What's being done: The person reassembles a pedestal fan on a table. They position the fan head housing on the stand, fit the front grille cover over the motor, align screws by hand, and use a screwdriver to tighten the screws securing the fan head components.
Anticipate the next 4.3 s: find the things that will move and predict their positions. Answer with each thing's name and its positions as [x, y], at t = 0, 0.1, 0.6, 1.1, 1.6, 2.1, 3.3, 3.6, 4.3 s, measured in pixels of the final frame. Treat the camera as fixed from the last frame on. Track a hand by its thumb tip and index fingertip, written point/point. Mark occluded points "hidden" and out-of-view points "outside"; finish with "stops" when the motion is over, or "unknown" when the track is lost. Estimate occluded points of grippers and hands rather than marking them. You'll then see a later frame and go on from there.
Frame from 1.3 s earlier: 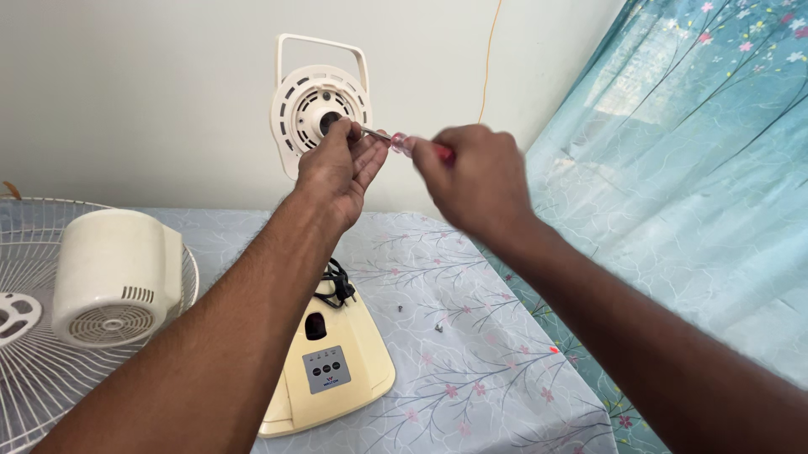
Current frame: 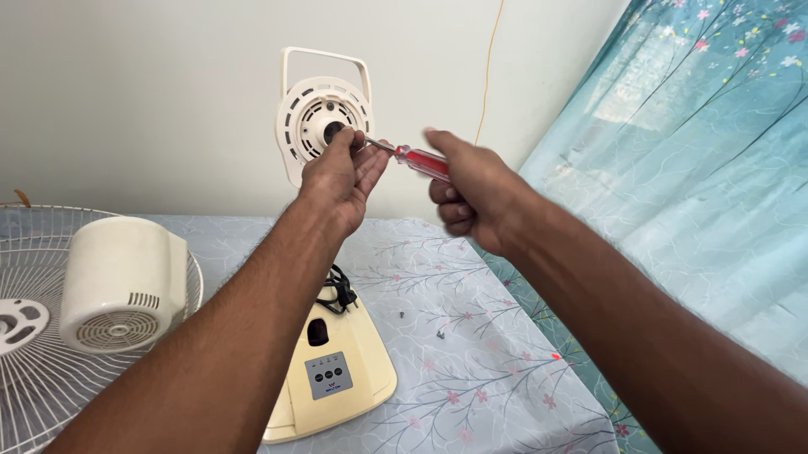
right hand: [431, 137]/[421, 173] [417, 161]/[445, 144] [424, 157]/[408, 173] [420, 169]/[432, 149] [452, 141]/[431, 184] [431, 149]/[440, 175] [436, 143]/[432, 173] [416, 167]/[437, 168] [409, 166]/[431, 162]

